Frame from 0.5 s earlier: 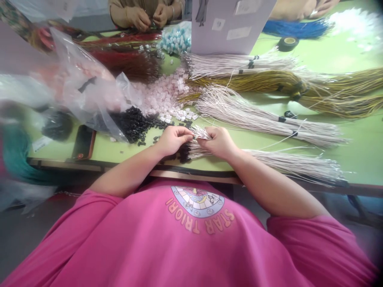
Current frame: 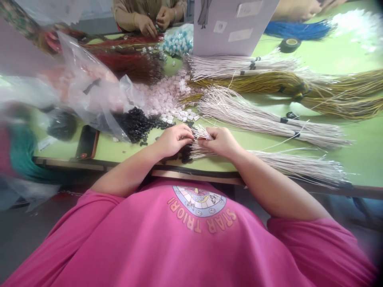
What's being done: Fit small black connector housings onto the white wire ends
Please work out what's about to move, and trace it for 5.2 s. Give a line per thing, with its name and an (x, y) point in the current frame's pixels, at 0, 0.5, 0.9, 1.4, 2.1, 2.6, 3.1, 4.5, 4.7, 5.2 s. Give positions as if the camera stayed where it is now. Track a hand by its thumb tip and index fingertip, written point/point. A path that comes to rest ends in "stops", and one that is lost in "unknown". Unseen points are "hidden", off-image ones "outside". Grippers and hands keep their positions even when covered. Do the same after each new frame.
left hand: (190, 138)/(193, 137) (159, 138)/(158, 139) (175, 132)/(176, 133) (194, 138)/(194, 135) (195, 137)/(193, 134) (197, 139)/(196, 136) stops

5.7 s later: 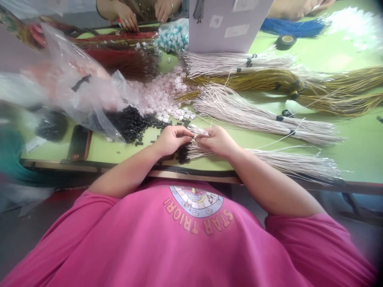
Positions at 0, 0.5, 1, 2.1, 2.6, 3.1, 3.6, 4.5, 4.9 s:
left hand: (193, 139)/(193, 137) (195, 141)/(195, 138) (160, 131)/(163, 129) (188, 131)/(188, 131) (187, 133)/(188, 131) (191, 138)/(191, 136) (159, 129)/(161, 126) (187, 134)/(189, 131) (191, 137)/(191, 134)
right hand: (198, 141)/(203, 144) (197, 140)/(200, 144) (199, 137)/(200, 139) (195, 137)/(195, 139) (195, 135)/(202, 141) (194, 137)/(199, 142) (199, 137)/(201, 139) (199, 137)/(201, 139) (199, 137)/(205, 140)

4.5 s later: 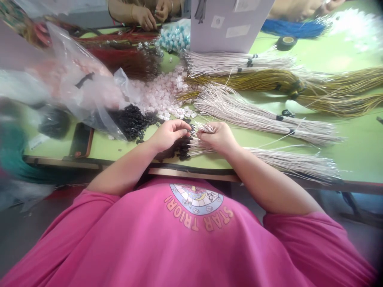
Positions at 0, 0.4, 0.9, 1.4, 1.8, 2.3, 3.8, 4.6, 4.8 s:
left hand: (188, 132)/(190, 130) (192, 135)/(192, 133) (195, 138)/(194, 135) (156, 126)/(160, 124) (166, 128)/(167, 127) (189, 136)/(190, 134) (170, 128)/(171, 127) (186, 134)/(189, 132) (185, 133)/(188, 131)

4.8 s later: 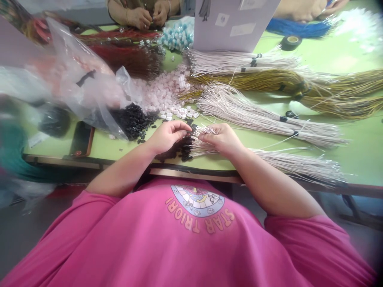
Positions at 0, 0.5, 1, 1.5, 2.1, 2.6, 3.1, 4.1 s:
left hand: (188, 133)/(191, 132) (188, 135)/(191, 133) (193, 138)/(193, 136) (153, 126)/(155, 124) (188, 135)/(187, 133) (191, 136)/(191, 131) (192, 135)/(191, 131) (163, 125)/(164, 123)

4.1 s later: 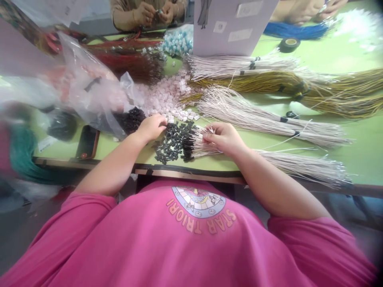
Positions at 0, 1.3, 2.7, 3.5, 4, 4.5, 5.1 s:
left hand: (166, 127)/(166, 126) (196, 138)/(194, 136) (177, 130)/(179, 127) (195, 134)/(193, 131) (196, 137)/(195, 134) (198, 141)/(196, 138) (159, 126)/(156, 121)

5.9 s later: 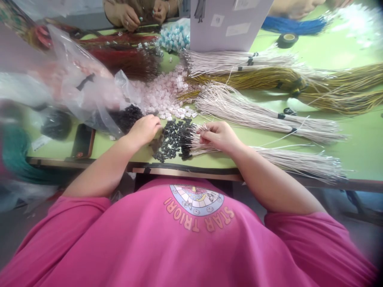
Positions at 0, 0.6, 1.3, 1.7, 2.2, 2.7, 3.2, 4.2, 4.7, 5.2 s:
left hand: (160, 126)/(161, 128) (190, 131)/(187, 128) (190, 134)/(187, 130) (191, 134)/(188, 130) (191, 135)/(190, 132) (193, 137)/(192, 134) (155, 132)/(154, 129) (192, 134)/(192, 131) (193, 138)/(194, 137) (163, 124)/(166, 122)

